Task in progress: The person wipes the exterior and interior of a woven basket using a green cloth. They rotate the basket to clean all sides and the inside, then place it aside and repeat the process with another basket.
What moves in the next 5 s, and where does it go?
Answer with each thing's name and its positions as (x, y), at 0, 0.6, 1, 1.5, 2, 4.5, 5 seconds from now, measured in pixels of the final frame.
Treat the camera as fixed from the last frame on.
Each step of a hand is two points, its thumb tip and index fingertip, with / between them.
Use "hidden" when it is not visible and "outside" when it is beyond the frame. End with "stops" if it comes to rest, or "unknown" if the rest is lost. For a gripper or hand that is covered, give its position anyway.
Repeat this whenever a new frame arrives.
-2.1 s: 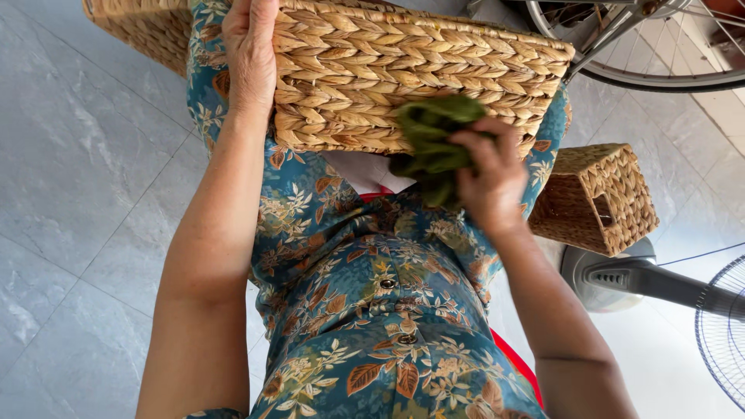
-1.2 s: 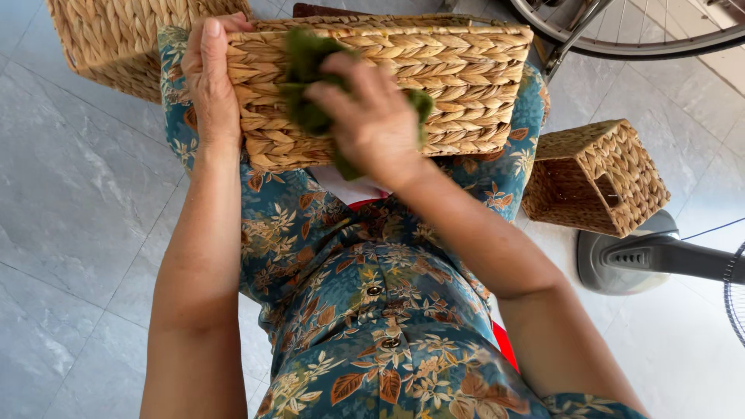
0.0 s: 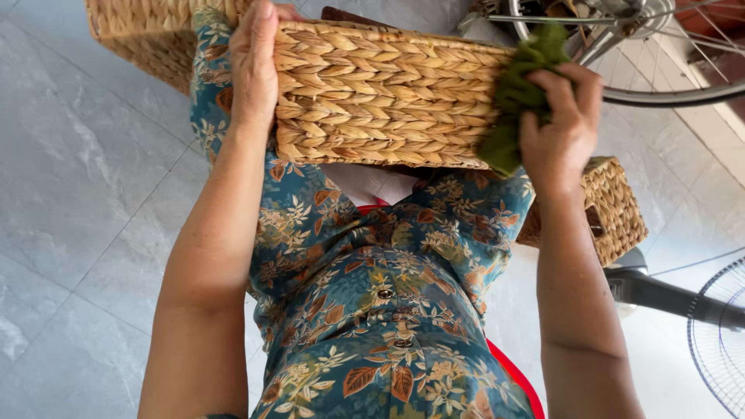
green cloth: (524, 93) (311, 63) (490, 96) (397, 100) (449, 104) (315, 138) (265, 125)
left hand: (262, 14)/(291, 30) (241, 6)/outside (261, 9)/(294, 24) (257, 6)/(289, 23) (262, 11)/(287, 12) unknown
right hand: (539, 112)/(537, 79) (267, 87)/(243, 42) (500, 118)/(493, 78) (368, 135)/(353, 102) (448, 146)/(436, 118) (337, 172)/(309, 142) (292, 162)/(250, 138)

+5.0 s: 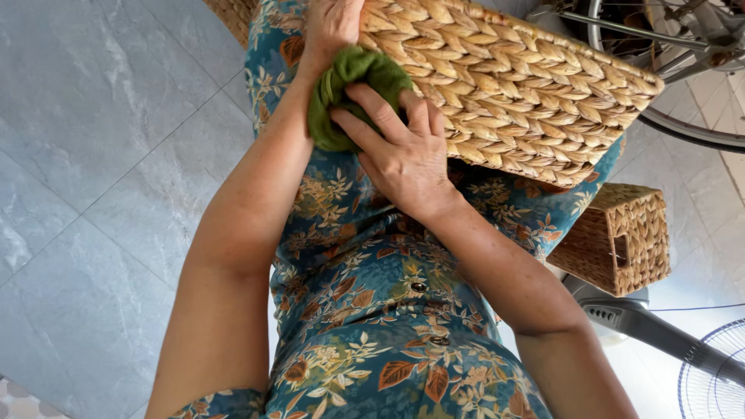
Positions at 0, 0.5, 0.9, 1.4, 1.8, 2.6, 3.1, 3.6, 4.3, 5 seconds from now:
woven rectangular basket: hidden (491, 86) (487, 87) (492, 93) (495, 90) (491, 101) (469, 102) (464, 109) (502, 136) (513, 122)
green cloth: (355, 99) (422, 115) (434, 125) (393, 68) (470, 86) (600, 130) (574, 175) (585, 186) (604, 167) (401, 102)
right hand: (370, 142)/(341, 110) (430, 136)/(412, 96) (447, 130)/(434, 102) (405, 88)/(383, 42) (476, 100)/(468, 65) (597, 153)/(617, 123) (601, 158)/(610, 150) (623, 174)/(620, 160) (614, 161)/(609, 144) (395, 151)/(382, 117)

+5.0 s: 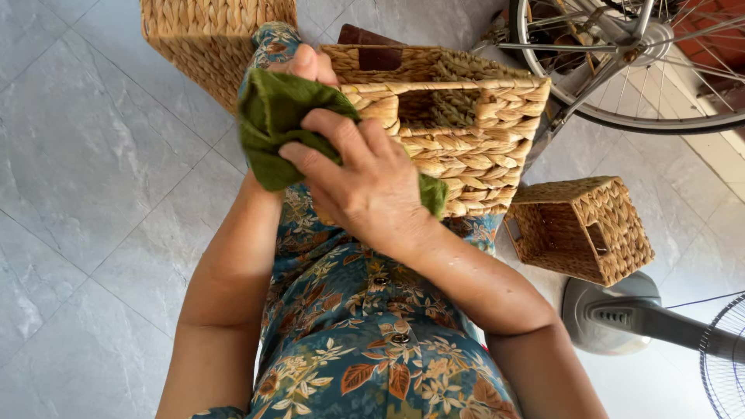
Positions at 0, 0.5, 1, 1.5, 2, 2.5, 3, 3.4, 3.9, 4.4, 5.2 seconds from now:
woven rectangular basket: (419, 134) (412, 138) (439, 147) (440, 143) (434, 145) (435, 147) (422, 142) (425, 144) (419, 138) (425, 149) (428, 143)
green cloth: (309, 130) (391, 137) (443, 171) (364, 193) (495, 184) (347, 209) (494, 173) (445, 160) (485, 161) (342, 203) (363, 193)
left hand: (310, 63)/(322, 103) (316, 77)/(326, 111) (372, 91)/(340, 118) (389, 95)/(377, 106) (389, 98)/(390, 107) (377, 88)/(377, 100) (373, 90)/(372, 103) (370, 91)/(364, 113) (364, 86)/(369, 97) (361, 83)/(359, 101) (365, 80)/(360, 102)
right hand: (316, 173)/(289, 145) (414, 174)/(403, 144) (470, 200)/(469, 174) (350, 230)/(336, 204) (500, 203)/(503, 177) (339, 242)/(314, 217) (504, 172)/(512, 163) (439, 169)/(437, 141) (494, 172)/(497, 157) (332, 238)/(305, 212) (364, 224)/(343, 206)

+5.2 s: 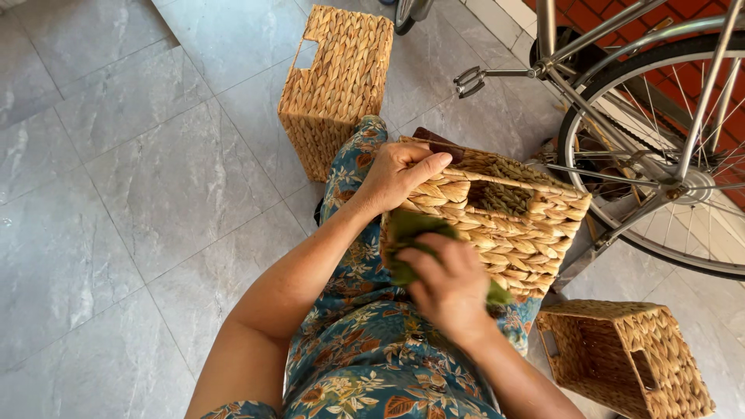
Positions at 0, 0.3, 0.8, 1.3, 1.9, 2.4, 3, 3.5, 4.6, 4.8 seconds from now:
green cloth: (425, 247) (403, 247) (520, 250) (396, 250) (510, 253) (415, 247) (486, 251) (423, 250) (442, 265) (529, 271)
right hand: (419, 274)/(407, 253) (402, 278)/(384, 250) (530, 264)/(524, 252) (375, 281)/(358, 255) (513, 266)/(507, 253) (399, 275)/(379, 246) (474, 265)/(474, 250) (418, 280)/(401, 250) (460, 290)/(448, 264) (540, 281)/(536, 262)

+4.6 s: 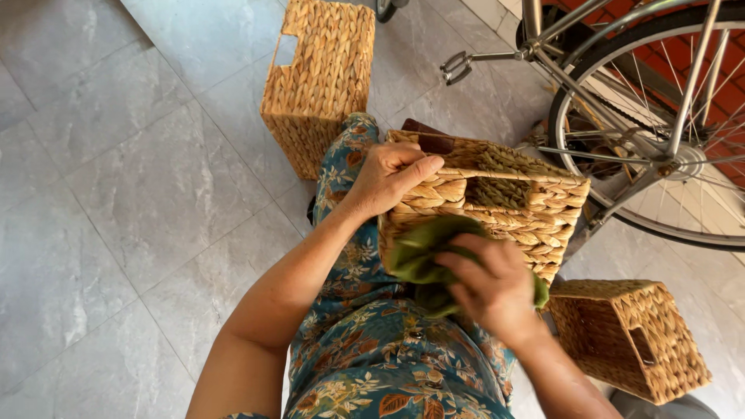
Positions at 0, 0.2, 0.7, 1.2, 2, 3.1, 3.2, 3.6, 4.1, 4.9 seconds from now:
woven rectangular basket: (482, 207) (478, 208) (479, 214) (481, 219) (489, 216) (458, 185) (456, 181) (457, 181) (449, 171) (447, 172)
green cloth: (440, 258) (527, 260) (415, 247) (519, 249) (505, 267) (599, 259) (587, 251) (566, 203) (563, 178) (520, 155)
left hand: (436, 159)/(424, 175) (435, 159)/(422, 181) (430, 153)/(415, 175) (430, 159)/(410, 184) (437, 163)/(423, 180) (390, 125)/(397, 129) (387, 123)/(394, 129) (363, 119)/(360, 111) (371, 110)/(384, 95) (366, 110)/(373, 100)
right hand: (459, 282)/(446, 257) (538, 269)/(534, 250) (386, 277)/(372, 249) (530, 270)/(532, 246) (512, 284)/(515, 260) (631, 246)/(621, 216) (618, 238)/(614, 211) (589, 181)/(593, 165) (580, 164)/(593, 146) (527, 186)/(526, 151)

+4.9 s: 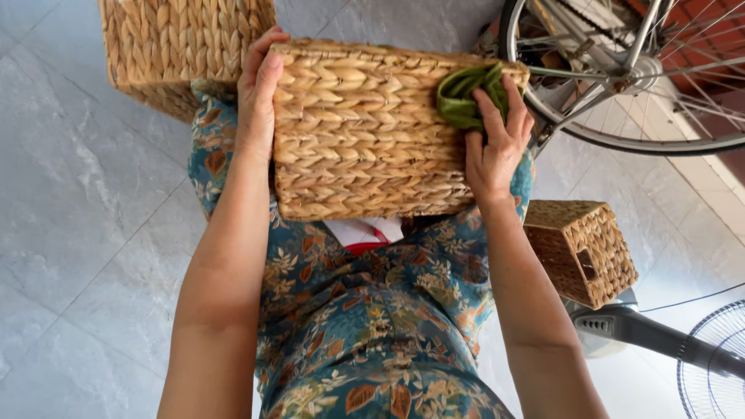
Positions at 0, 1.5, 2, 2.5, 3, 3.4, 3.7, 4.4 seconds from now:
green cloth: (471, 99) (342, 197) (456, 183) (385, 183) (443, 168) (389, 162) (476, 109) (483, 88)
right hand: (481, 135)/(478, 95) (338, 235)/(313, 221) (427, 198)/(411, 176) (383, 210)/(366, 198) (417, 179)/(395, 151) (408, 176)/(386, 153) (466, 103)/(481, 69) (496, 103)/(485, 65)

